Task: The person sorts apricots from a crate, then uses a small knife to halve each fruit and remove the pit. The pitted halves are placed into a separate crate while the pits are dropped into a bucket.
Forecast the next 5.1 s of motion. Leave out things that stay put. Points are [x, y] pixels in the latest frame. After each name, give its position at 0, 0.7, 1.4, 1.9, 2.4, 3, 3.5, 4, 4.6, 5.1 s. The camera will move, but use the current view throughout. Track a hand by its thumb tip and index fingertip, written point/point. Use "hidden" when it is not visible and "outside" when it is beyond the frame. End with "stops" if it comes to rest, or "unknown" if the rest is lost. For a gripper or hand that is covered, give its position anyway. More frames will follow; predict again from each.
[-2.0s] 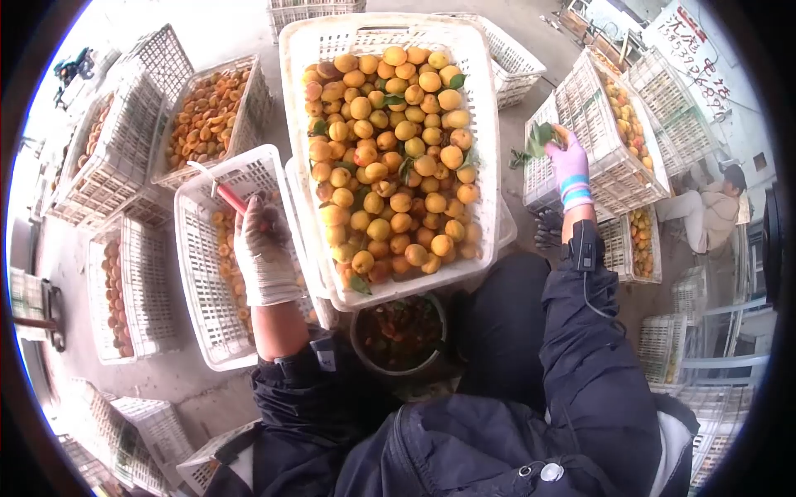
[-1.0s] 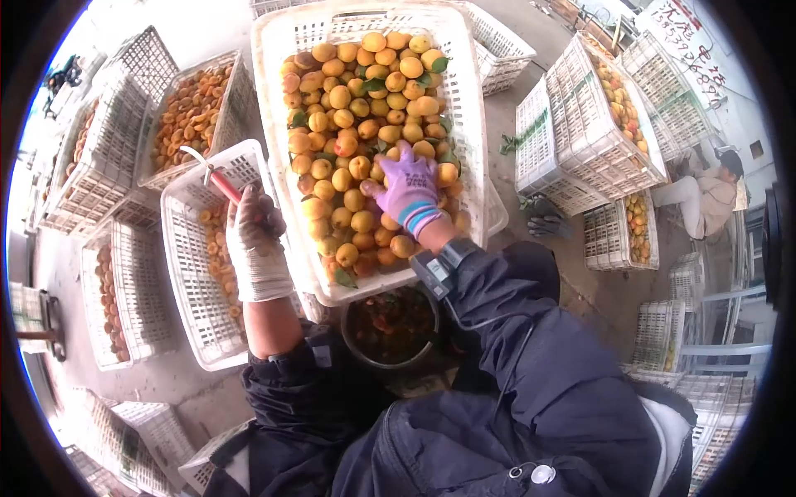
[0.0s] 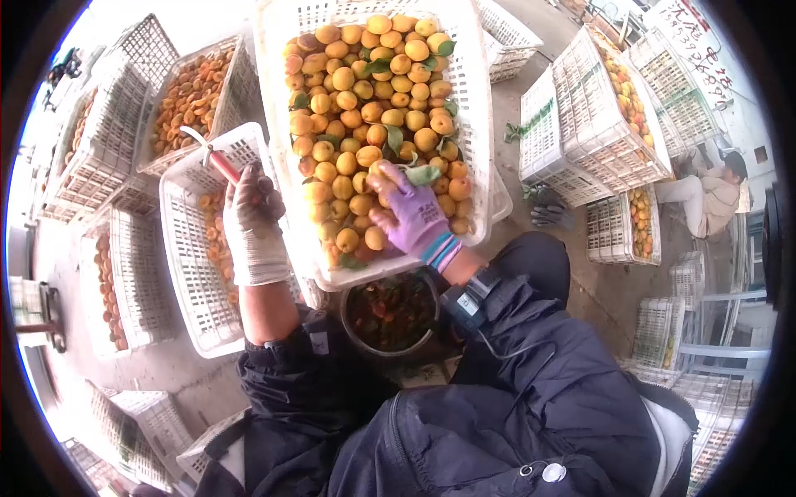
curved knife with red handle: [216, 157] [299, 138] [454, 149] [490, 145] [427, 178] [423, 183] [439, 163] [444, 164] [410, 173] [423, 179]
yellow apricot: hidden hidden hidden hidden [415, 199] [417, 198] [424, 178] [415, 174] hidden hidden
left hand: [250, 161]/[254, 159] [319, 163]/[319, 157] [412, 242]/[396, 223] [412, 205]/[403, 201] [399, 179]/[389, 183] [397, 178]/[398, 195] [453, 243]/[438, 254] [421, 189]/[391, 144] [392, 195]/[375, 160] [415, 215]/[393, 168]
right hand: [378, 208]/[376, 171] [409, 172]/[418, 159] [472, 125]/[451, 128] [473, 142]/[468, 138] [411, 202]/[412, 172] [413, 211]/[418, 169] [424, 186]/[429, 159] [428, 167]/[414, 160] [407, 178]/[414, 152] [422, 190]/[427, 166]

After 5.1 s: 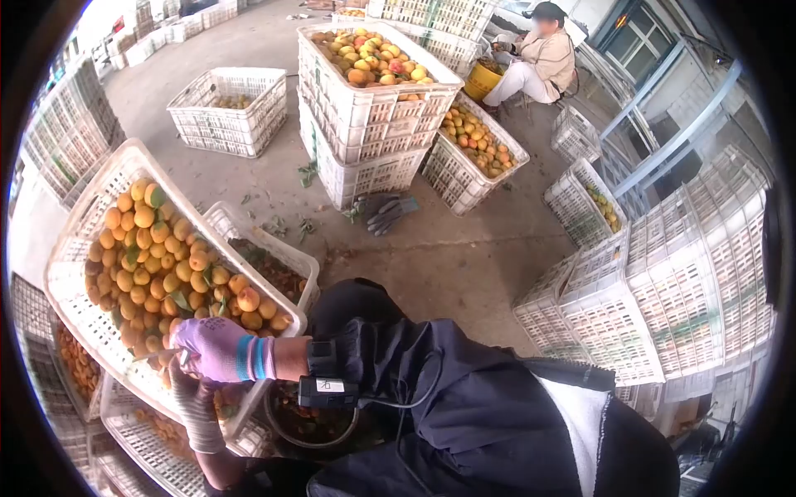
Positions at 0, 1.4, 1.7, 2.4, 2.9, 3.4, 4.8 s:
curved knife with red handle: [182, 353] [172, 364] [175, 367] [182, 372] [182, 370] [185, 370] [176, 396]
yellow apricot: hidden [147, 376] [152, 376] [154, 377] [153, 372] [152, 373] [180, 384]
left hand: [209, 372]/[182, 341] [134, 388]/[136, 351] [147, 379]/[138, 350] [157, 378]/[142, 353] [154, 374]/[144, 349] [153, 372]/[147, 348] [163, 368]/[180, 348]
right hand: [187, 361]/[178, 341] [173, 368]/[180, 358] [176, 375]/[187, 366] [183, 378]/[191, 365] [182, 377]/[191, 364] [185, 373]/[192, 362] [177, 395]/[164, 379]

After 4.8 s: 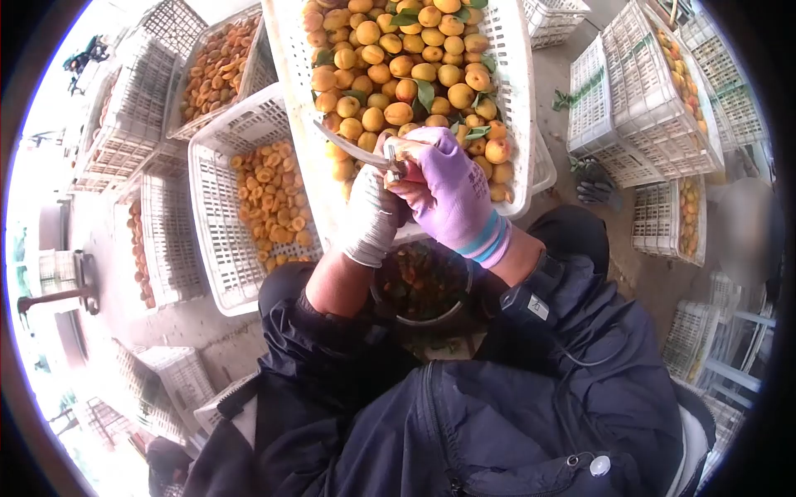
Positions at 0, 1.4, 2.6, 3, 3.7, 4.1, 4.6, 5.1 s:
curved knife with red handle: [393, 166] [443, 119] [447, 158] [444, 174] [443, 142] [477, 111] [467, 130] [476, 111]
yellow apricot: [393, 159] [427, 146] hidden hidden hidden hidden hidden hidden
left hand: [376, 128]/[410, 127] [414, 130]/[440, 154] [389, 131]/[438, 131] [377, 137]/[422, 139] [371, 139]/[385, 149] [368, 195]/[372, 168] [393, 188]/[392, 167] [406, 205]/[408, 174]
right hand: [393, 167]/[400, 138] [427, 146]/[424, 117] [453, 169]/[460, 136] [454, 188]/[457, 172] [428, 157]/[430, 144] [457, 134]/[464, 122] [456, 146]/[456, 138] [469, 121]/[463, 128]

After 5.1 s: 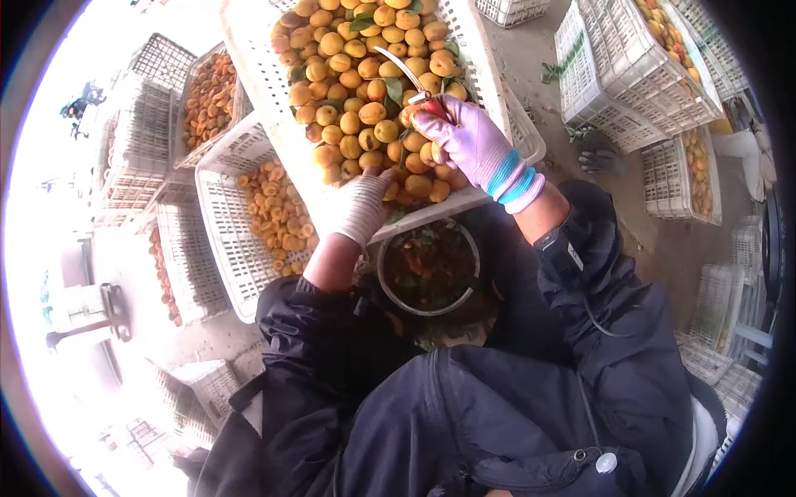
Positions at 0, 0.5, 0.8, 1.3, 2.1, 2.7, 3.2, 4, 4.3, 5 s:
curved knife with red handle: [423, 97] [392, 131] [380, 138] [372, 151] [373, 145] [376, 148] [401, 128] [381, 135] [364, 166] [394, 97]
yellow apricot: hidden [355, 144] [344, 127] [340, 130] [339, 123] [331, 124] [274, 139] [341, 152] [368, 158] [370, 141]
left hand: [393, 198]/[391, 169] [373, 141]/[352, 110] [346, 130]/[331, 103] [347, 133]/[331, 103] [333, 123]/[332, 98] [307, 117]/[342, 93] [245, 139]/[287, 114] [393, 145]/[379, 119] [391, 142]/[394, 125] [329, 130]/[375, 117]
right hand: [416, 108]/[417, 115] [394, 135]/[396, 141] [380, 145]/[400, 149] [371, 152]/[393, 149] [371, 149]/[391, 145] [376, 154]/[385, 142] [389, 147]/[405, 140] [366, 132]/[389, 132] [365, 164]/[372, 148] [386, 98]/[370, 105]

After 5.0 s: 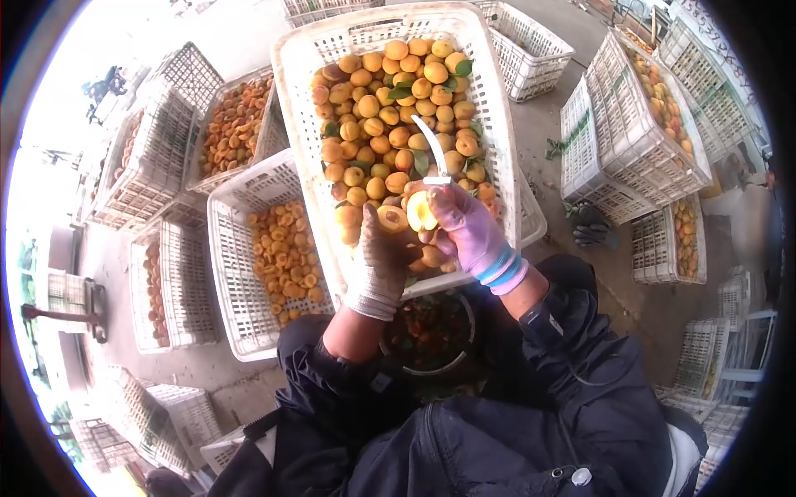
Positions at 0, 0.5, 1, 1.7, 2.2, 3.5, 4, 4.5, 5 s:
curved knife with red handle: [439, 181] [452, 174] [424, 180] [470, 157] [479, 186] [471, 180] [440, 216] [404, 229] [400, 235]
yellow apricot: [407, 215] [433, 208] [415, 216] [396, 243] [412, 240] hidden hidden hidden hidden
orange apricot: hidden hidden hidden hidden hidden hidden [397, 202] [363, 207] [367, 211]
left hand: [367, 197]/[408, 190] [441, 230]/[432, 204] [393, 218]/[395, 213] [372, 212]/[413, 212] [387, 207]/[423, 213] [354, 205]/[351, 188] [398, 200]/[387, 171] [371, 204]/[366, 178] [343, 203]/[371, 181]
right hand: [436, 183]/[414, 183] [447, 175]/[435, 184] [411, 188]/[406, 194] [448, 141]/[447, 165] [418, 192]/[418, 161] [469, 182]/[457, 189] [448, 223]/[444, 223] [410, 227]/[415, 226] [402, 239]/[416, 232]

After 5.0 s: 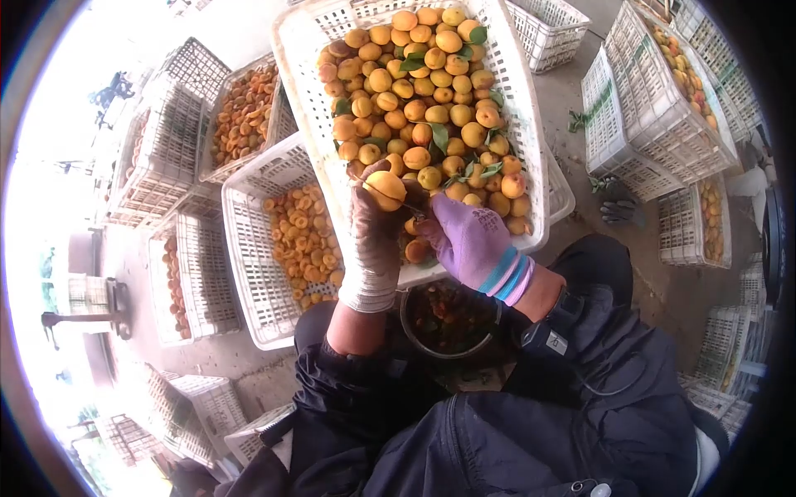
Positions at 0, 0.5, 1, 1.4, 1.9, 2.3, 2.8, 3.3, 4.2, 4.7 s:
curved knife with red handle: [420, 215] [427, 205] [421, 213] [431, 187] [451, 158] [454, 159] [478, 153] [415, 199] [508, 160] [488, 169]
orange apricot: [383, 190] [398, 187] [354, 183] [413, 193] [408, 193] [427, 195] [465, 168] [411, 219] hidden hidden
yellow apricot: hidden hidden hidden hidden hidden hidden hidden hidden [369, 211] [419, 207]
left hand: [355, 182]/[386, 157] [384, 180]/[385, 156] [327, 179]/[376, 159] [400, 191]/[414, 161] [354, 174]/[421, 163] [386, 179]/[404, 175] [422, 207]/[408, 191] [394, 193]/[421, 191] [394, 220]/[389, 209] [406, 191]/[412, 183]
right hand: [423, 219]/[437, 210] [429, 209]/[443, 201] [434, 224]/[443, 206] [420, 204]/[424, 174] [448, 172]/[427, 160] [453, 172]/[432, 167] [467, 166]/[457, 157] [408, 225]/[408, 190] [501, 169]/[493, 176] [478, 181]/[471, 177]

